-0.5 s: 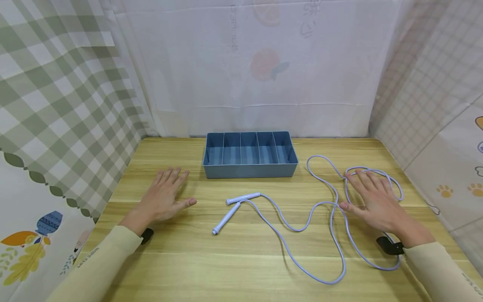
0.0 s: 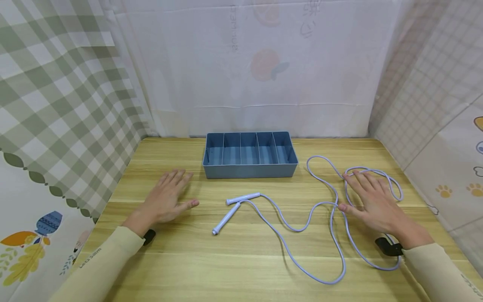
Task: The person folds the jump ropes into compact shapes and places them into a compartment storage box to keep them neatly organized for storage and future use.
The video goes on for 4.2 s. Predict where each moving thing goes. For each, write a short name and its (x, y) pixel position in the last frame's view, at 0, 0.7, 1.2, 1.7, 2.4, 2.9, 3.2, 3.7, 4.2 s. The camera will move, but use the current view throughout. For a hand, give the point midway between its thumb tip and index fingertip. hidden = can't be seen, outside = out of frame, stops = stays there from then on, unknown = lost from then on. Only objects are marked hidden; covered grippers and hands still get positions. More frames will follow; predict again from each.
right hand: (348, 190) (346, 192) (345, 193) (343, 194) (340, 195) stops

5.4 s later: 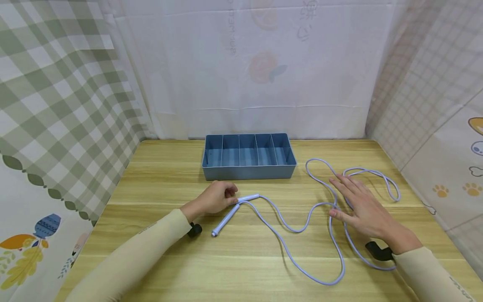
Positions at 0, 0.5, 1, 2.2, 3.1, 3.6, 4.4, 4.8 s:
lavender jump rope: (310, 216) (310, 215) (310, 216) (309, 215) (309, 216) (309, 215) (308, 215) (297, 228)
right hand: (337, 196) (336, 196) (335, 197) (326, 199) (313, 204) (306, 206) (293, 208) (286, 206)

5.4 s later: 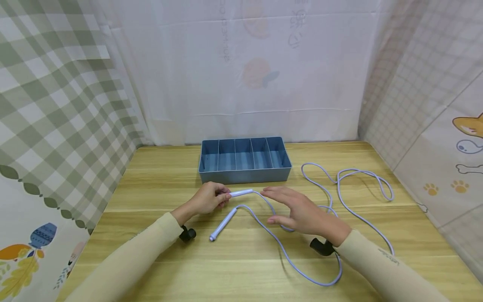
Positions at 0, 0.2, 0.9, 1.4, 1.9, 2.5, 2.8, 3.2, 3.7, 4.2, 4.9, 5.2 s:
lavender jump rope: (291, 230) (291, 230) (312, 208) (310, 210) (308, 212) (307, 214) (307, 214) (307, 213) (306, 214) (308, 213) stops
right hand: (270, 208) (267, 208) (253, 210) (245, 217) (240, 217) (235, 220) (233, 219) (232, 218) (235, 220) (240, 212) (247, 200) (249, 198)

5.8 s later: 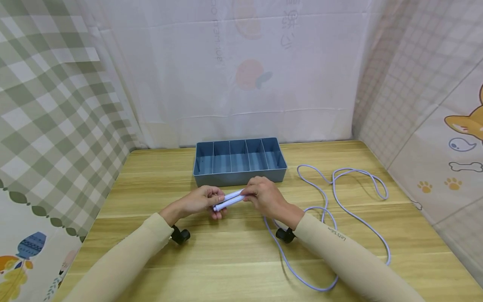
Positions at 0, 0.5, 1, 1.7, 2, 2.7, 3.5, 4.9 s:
lavender jump rope: (306, 211) (305, 211) (306, 211) (308, 210) (309, 210) (309, 192) (307, 198) (302, 200)
left hand: (230, 202) (233, 205) (233, 204) (232, 204) (230, 201) (223, 201) (224, 187) (234, 191)
right hand: (246, 199) (247, 199) (246, 197) (248, 194) (252, 198) (272, 191) (273, 193) (262, 197)

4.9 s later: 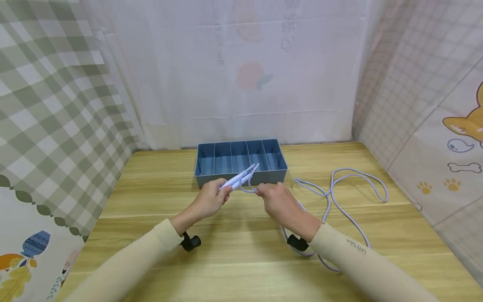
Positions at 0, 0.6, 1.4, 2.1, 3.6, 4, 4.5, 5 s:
lavender jump rope: (302, 200) (306, 191) (295, 209) (297, 201) (278, 195) (274, 190) (271, 192) (266, 206)
left hand: (235, 191) (231, 195) (248, 197) (249, 215) (249, 199) (241, 184) (243, 193) (252, 210)
right hand: (263, 197) (281, 187) (265, 215) (260, 210) (268, 200) (259, 212) (264, 212) (265, 201)

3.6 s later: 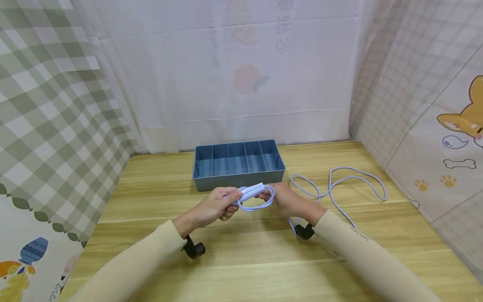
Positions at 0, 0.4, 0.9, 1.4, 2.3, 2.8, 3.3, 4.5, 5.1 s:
lavender jump rope: (275, 195) (271, 191) (268, 192) (264, 207) (275, 205) (269, 187) (268, 190) (270, 219) (270, 209)
left hand: (247, 200) (239, 185) (241, 194) (250, 210) (255, 215) (249, 197) (248, 198) (255, 224) (253, 216)
right hand: (266, 200) (257, 213) (262, 212) (263, 202) (260, 200) (254, 206) (257, 214) (262, 212) (260, 204)

